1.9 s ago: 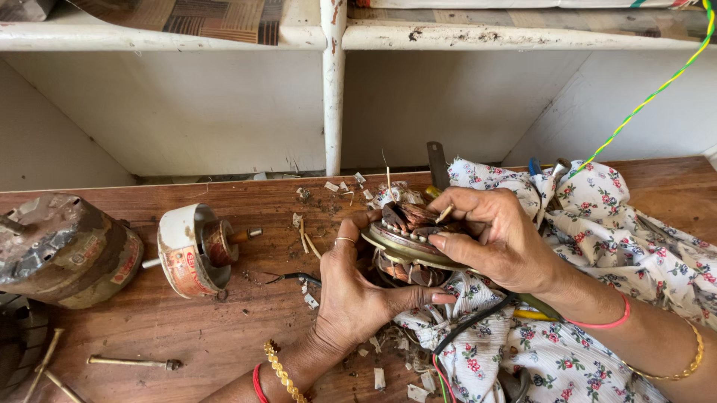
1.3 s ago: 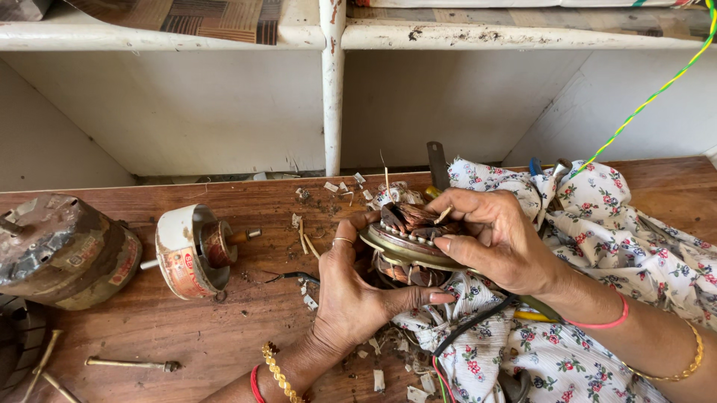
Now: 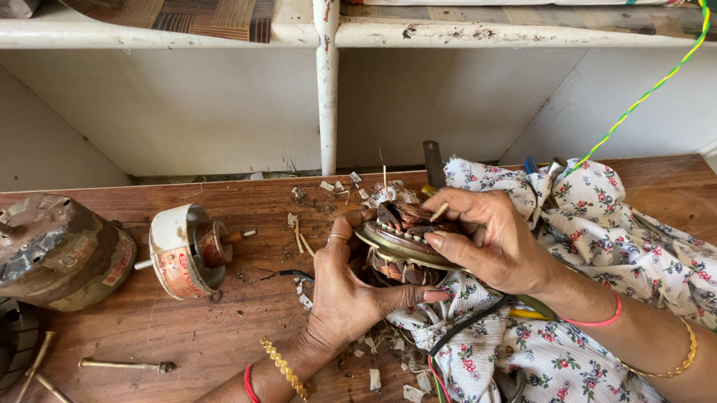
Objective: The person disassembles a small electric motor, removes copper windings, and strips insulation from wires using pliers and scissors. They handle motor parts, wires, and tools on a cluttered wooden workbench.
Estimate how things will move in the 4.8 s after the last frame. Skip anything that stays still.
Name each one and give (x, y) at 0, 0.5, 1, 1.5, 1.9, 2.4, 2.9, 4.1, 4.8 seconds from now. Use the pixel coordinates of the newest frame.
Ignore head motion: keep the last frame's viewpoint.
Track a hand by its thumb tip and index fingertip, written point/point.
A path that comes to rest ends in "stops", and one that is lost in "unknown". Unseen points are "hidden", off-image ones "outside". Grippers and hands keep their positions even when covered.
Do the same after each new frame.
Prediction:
motor stator with copper windings: (408, 240) (408, 239) (407, 240) (408, 239) (408, 240) (408, 240) (408, 240) (608, 233) (607, 248)
left hand: (434, 295)/(386, 222) (435, 296)/(386, 224) (434, 298)/(385, 228) (437, 299)/(383, 230) (438, 298)/(383, 224) (435, 300)/(379, 233) (429, 292)/(378, 222) (374, 241)/(370, 210) (392, 246)/(384, 236)
right hand: (433, 239)/(422, 229) (435, 237)/(421, 228) (433, 241)/(422, 228) (425, 235)/(425, 231) (436, 243)/(422, 227) (430, 242)/(423, 230) (431, 289)/(407, 238) (582, 272)/(621, 234) (454, 239)/(451, 214)

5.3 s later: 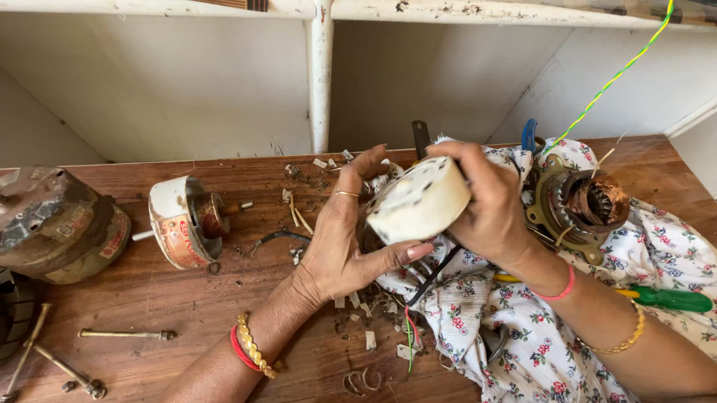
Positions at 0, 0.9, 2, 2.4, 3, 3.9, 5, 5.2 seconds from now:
white round motor end cover: (418, 201) (396, 220) (338, 191) (335, 188) (342, 191) (342, 193) (342, 190) (350, 197)
black power cable: (437, 272) (444, 269) (424, 163) (414, 153) (423, 159) (421, 165) (391, 159) (421, 279)
tan insulation sleeve: hidden hidden hidden hidden hidden (398, 219) (369, 209) (356, 212)
left hand: (424, 252)/(376, 151) (418, 262)/(416, 189) (299, 172)/(326, 163) (297, 172)/(320, 159) (305, 174)/(332, 165) (308, 171)/(334, 164) (307, 172)/(330, 163) (323, 179)/(344, 174)
right hand: (426, 193)/(433, 158) (439, 189)/(437, 150) (403, 242)/(405, 240) (396, 223)/(395, 213) (395, 238)/(396, 228) (409, 231)/(415, 225) (373, 215)/(373, 207) (361, 219)/(361, 207)

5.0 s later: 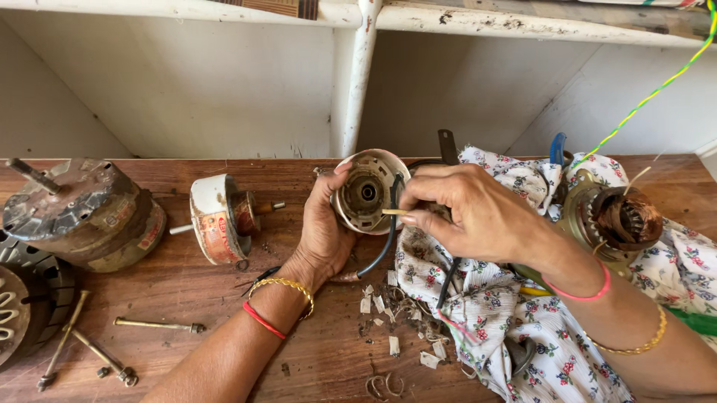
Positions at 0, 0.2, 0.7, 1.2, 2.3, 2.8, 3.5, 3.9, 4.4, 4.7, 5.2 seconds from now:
white round motor end cover: (371, 191) (378, 199) (387, 204) (385, 206) (397, 224) (431, 233) (429, 233) (428, 233) (421, 229) stops
black power cable: (423, 163) (449, 284) (464, 183) (462, 182) (471, 275) (484, 299) (489, 297) (487, 297) stops
tan insulation sleeve: hidden hidden (314, 209) (314, 209) (314, 209) hidden hidden hidden (265, 276) hidden hidden
tan insulation sleeve: hidden hidden (322, 219) (322, 219) (322, 219) hidden hidden hidden hidden hidden (270, 287)
tan insulation sleeve: (394, 212) (381, 214) hidden hidden (253, 249) (253, 249) (253, 249) (253, 249) (253, 249) (253, 249) (252, 261)
left hand: (338, 173)/(359, 165) (353, 180)/(372, 176) (377, 193)/(394, 187) (372, 192)/(392, 186) (383, 199)/(406, 208) (392, 209)/(374, 218) (323, 218)/(323, 210) (327, 220)/(330, 218) (233, 284)/(241, 270) (245, 297)/(250, 269) (247, 303)/(253, 265)
right hand: (406, 218)/(406, 210) (394, 221)/(394, 210) (411, 230)/(402, 233) (396, 232)/(398, 228) (346, 189)/(356, 156) (449, 203)/(428, 191) (441, 202)/(428, 192) (441, 203)/(428, 192) (435, 201)/(424, 188) stops

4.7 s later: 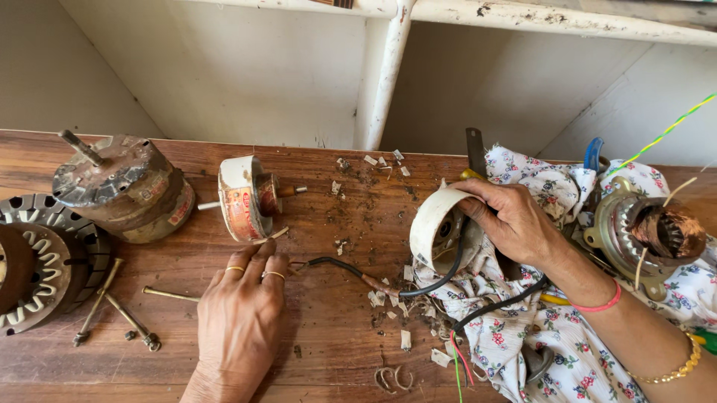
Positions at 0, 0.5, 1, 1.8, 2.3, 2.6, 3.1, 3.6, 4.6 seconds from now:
tan insulation sleeve: hidden hidden hidden hidden (247, 270) (247, 270) (261, 264) hidden hidden
tan insulation sleeve: hidden (294, 267) (274, 272) (274, 272) (274, 272) (274, 272) (274, 272) (281, 270) (289, 277)
tan insulation sleeve: (274, 235) (276, 247) (283, 250) hidden hidden (206, 247) stops
left hand: (267, 281)/(273, 255) (269, 287)/(276, 251) (266, 275)/(271, 252) (254, 276)/(261, 259) (205, 240)/(199, 227) (263, 283)/(242, 264) (256, 283)/(257, 256) (281, 303)/(278, 259) (282, 283)/(273, 269)

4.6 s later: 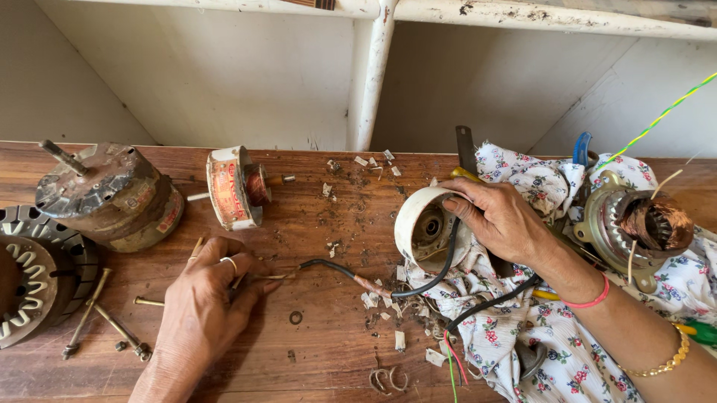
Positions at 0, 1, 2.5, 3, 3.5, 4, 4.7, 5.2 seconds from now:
white round motor end cover: (430, 226) (429, 226) (411, 217) (410, 221) (410, 221) (412, 220) (409, 228) (409, 228)
black power cable: (495, 299) (495, 298) (494, 191) (492, 194) (492, 195) (494, 192) (512, 200) (512, 200)
tan insulation sleeve: (276, 276) (206, 238) (216, 262) stops
left hand: (274, 284)/(264, 271) (182, 258)/(176, 232) (402, 235)/(397, 198) (410, 238)/(400, 202) (413, 239)/(401, 198) (411, 238)/(401, 204) (414, 233)/(414, 192) (393, 210)/(401, 195)
right hand: (445, 204)/(440, 187) (447, 203)/(440, 185) (439, 263)/(441, 247) (442, 264)/(436, 255) (437, 262)/(437, 259) (432, 269)/(434, 260) (410, 211)/(415, 205) (415, 206)/(421, 184)

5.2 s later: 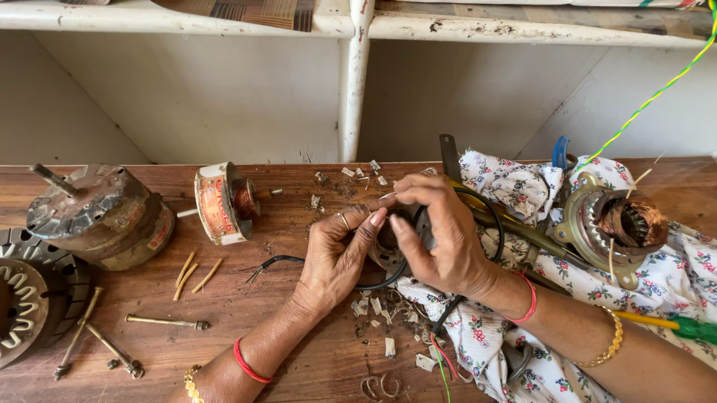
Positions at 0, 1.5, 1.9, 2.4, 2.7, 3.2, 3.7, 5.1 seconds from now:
white round motor end cover: (398, 237) (407, 233) (406, 216) (405, 212) (407, 205) (409, 203) (403, 209) (410, 254)
black power cable: (487, 205) (507, 213) (466, 279) (451, 184) (456, 162) (479, 138) (498, 124) (470, 185)
tan insulation sleeve: (370, 213) (168, 275) stops
left hand: (379, 221)/(387, 205) (394, 273)/(364, 200) (386, 252)/(398, 200) (384, 236)/(396, 198) (378, 241)/(399, 192) (380, 247)/(397, 189) (376, 250)/(400, 190) (375, 207)/(418, 213)
right hand: (398, 217)/(403, 195) (416, 190)/(414, 184) (441, 168)/(434, 162) (442, 161)/(444, 159) (454, 142)/(460, 144) (483, 110)/(490, 113) (505, 93)/(515, 101) (433, 161)/(468, 185)

